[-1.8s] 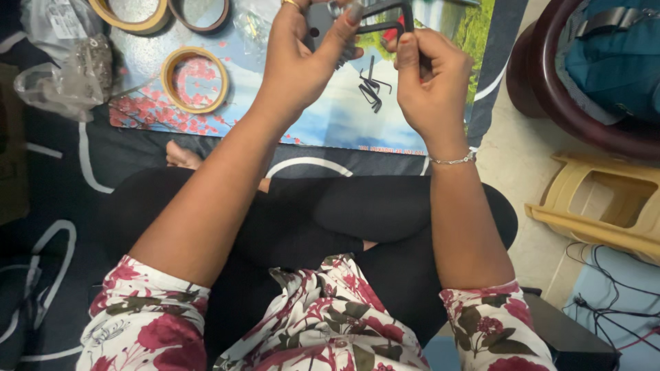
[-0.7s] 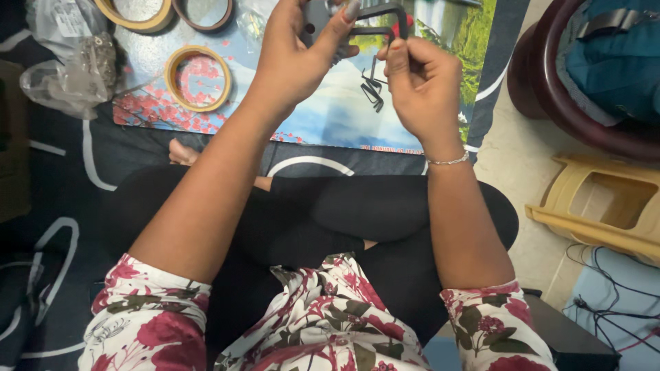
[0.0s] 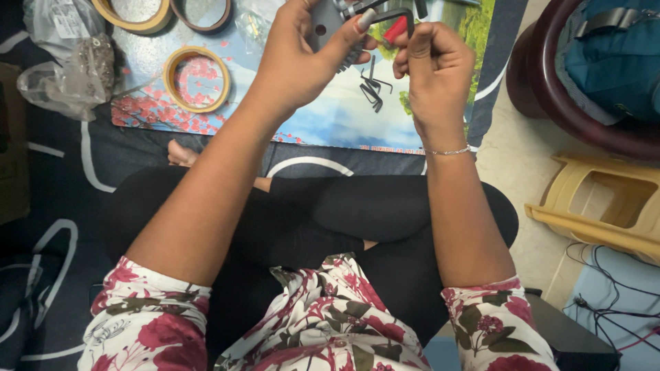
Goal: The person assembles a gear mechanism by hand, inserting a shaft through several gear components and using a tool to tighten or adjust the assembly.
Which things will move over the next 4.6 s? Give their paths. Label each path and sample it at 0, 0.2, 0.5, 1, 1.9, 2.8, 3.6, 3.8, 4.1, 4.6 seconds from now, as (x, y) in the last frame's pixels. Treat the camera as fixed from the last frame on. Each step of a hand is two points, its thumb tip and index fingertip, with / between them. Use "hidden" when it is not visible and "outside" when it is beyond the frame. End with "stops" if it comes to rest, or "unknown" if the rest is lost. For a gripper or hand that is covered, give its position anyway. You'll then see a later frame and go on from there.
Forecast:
gray round hex key holder: (330, 25) (331, 25) (335, 27) (337, 31) (318, 34) (315, 35) (322, 35) (321, 29) (336, 37) (339, 41)
large black hex key: (390, 14) (389, 14) (394, 27) (391, 29) (345, 12) (354, 14) hidden hidden hidden (358, 17)
medium black hex key: (371, 94) (371, 94) (371, 94) (371, 94) (371, 94) (366, 95) (425, 19) (411, 25) (384, 27) (375, 30)
left hand: (364, 22)/(361, 4) (366, 19)/(362, 10) (368, 28)/(365, 5) (368, 29)/(365, 7) outside/(326, 7) outside/(324, 4) outside/(335, 8) outside/(333, 5) outside/(336, 7) (322, 1)/(344, 5)
right hand: (420, 29)/(399, 45) (421, 27)/(401, 43) (432, 24)/(419, 11) (416, 35)/(415, 15) (392, 97)/(395, 96) (377, 108)/(383, 98) (445, 27)/(446, 24) (437, 23)/(437, 16) (411, 29)/(433, 22) (409, 35)/(445, 43)

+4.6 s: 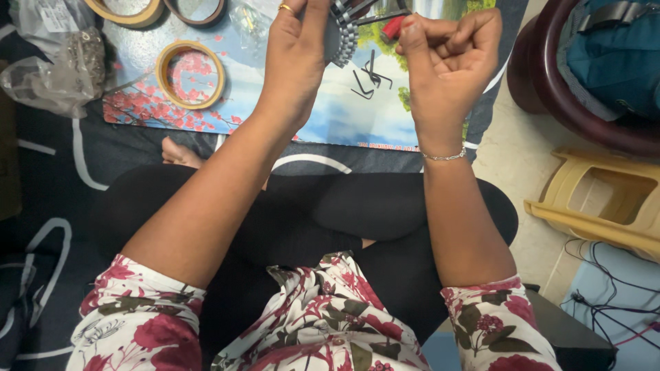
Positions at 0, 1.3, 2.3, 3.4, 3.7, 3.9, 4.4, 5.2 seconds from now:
gray round hex key holder: (340, 33) (331, 33) (353, 44) (334, 37) (334, 34) (334, 37) (336, 43) (308, 19)
large black hex key: (361, 7) hidden (394, 19) (383, 15) (383, 18) (383, 26) (384, 31) hidden
medium black hex key: (378, 18) (385, 26) (389, 39) (374, 34) (371, 39) (370, 45) (373, 50) hidden
left hand: outside (362, 15)/outside (357, 19)/(365, 11) (350, 10)/outside (352, 12)/(355, 6) (354, 16)/(356, 11) (357, 21)/(358, 20) outside
right hand: (414, 26)/(451, 35) (407, 33)/(429, 48) (410, 39)/(426, 40) (404, 41)/(401, 36) (400, 41)/(399, 50) (401, 46)/(403, 62) (396, 47)/(391, 55) (401, 59)/(407, 53)

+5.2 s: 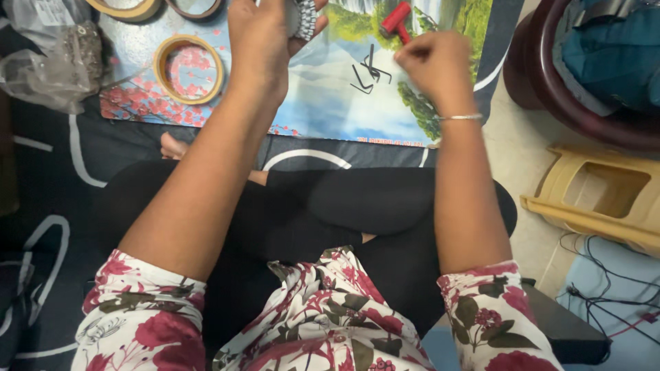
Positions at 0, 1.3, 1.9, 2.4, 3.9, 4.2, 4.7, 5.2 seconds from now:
gray round hex key holder: (301, 14) (328, 22) (333, 26) (334, 27) (334, 30) (334, 28) (332, 31) (330, 24)
small black hex key: (371, 56) (369, 16) (370, 14) (368, 21) (364, 28) stops
right hand: (395, 55)/(400, 49) (397, 23)/(428, 8) (403, 20)/(442, 24) (400, 22)/(437, 27) (385, 29)/(418, 45) (388, 28)/(420, 20) (385, 29)/(408, 30) outside

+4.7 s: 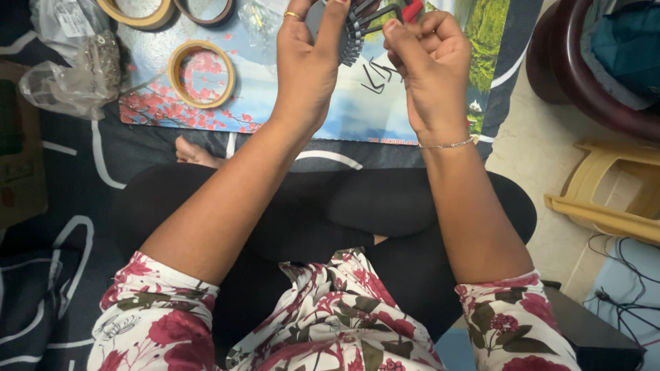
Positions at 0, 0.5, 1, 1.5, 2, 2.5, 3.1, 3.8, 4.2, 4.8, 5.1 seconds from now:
gray round hex key holder: (340, 33) (338, 26) (344, 31) (343, 31) (344, 33) (320, 30) (314, 36) (314, 37) (317, 39) (321, 41) (302, 28)
large black hex key: hidden hidden hidden hidden hidden (346, 5) (349, 8) (350, 8) (354, 10) (357, 14) hidden
medium black hex key: (378, 13) (368, 12) (376, 10) (375, 9) (374, 11) (354, 12) (355, 21) (352, 24) (356, 26) (360, 29) (341, 8)
small black hex key: (373, 29) (374, 26) (374, 24) (372, 24) (372, 27) (356, 25) (356, 35) (352, 37) (356, 39) (361, 41) (344, 20)
thin black hex key: (379, 71) (379, 71) (379, 71) (379, 71) (379, 71) hidden hidden hidden (362, 66) (356, 78) (337, 75)
left hand: (343, 1)/outside outside outside outside outside outside outside outside/(320, 3) outside/(322, 4) outside/(325, 8) outside
right hand: (395, 28)/(419, 29) outside (393, 29)/(391, 12) (388, 30)/(388, 17) (396, 22)/(387, 28) (378, 87)/(373, 79) (375, 88)/(370, 75) (368, 75)/(371, 65) (360, 77)/(368, 68) (362, 82)/(358, 71) (352, 78)/(343, 72)

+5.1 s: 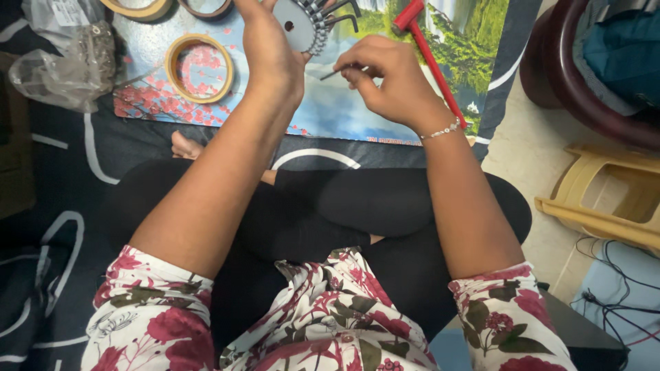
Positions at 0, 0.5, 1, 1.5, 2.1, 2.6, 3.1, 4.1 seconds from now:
gray round hex key holder: (300, 25) (308, 30) (310, 30) (317, 37) (320, 26) (322, 37) (326, 39) (332, 37)
large black hex key: hidden hidden hidden (346, 9) (350, 9) (355, 9) (359, 17) (367, 19)
medium black hex key: (339, 5) (346, 14) (349, 16) (346, 26) (352, 8) (355, 25) (357, 33) (363, 36)
small black hex key: (342, 18) (347, 26) (348, 28) (342, 39) (354, 21) (353, 39) (354, 46) (361, 47)
thin black hex key: (335, 72) (349, 37) (346, 40) (342, 47) (353, 32) (351, 49) (352, 55) (355, 56)
left hand: outside outside outside outside/(320, 7) outside/(319, 6) outside/(323, 8) outside/(332, 9) outside/(341, 10)
right hand: (351, 75)/(341, 69) (366, 38)/(359, 30) (363, 43)/(357, 34) (354, 53)/(350, 43) (374, 35)/(364, 41) (364, 57)/(361, 68) (362, 69)/(361, 75) (358, 66)/(360, 67)

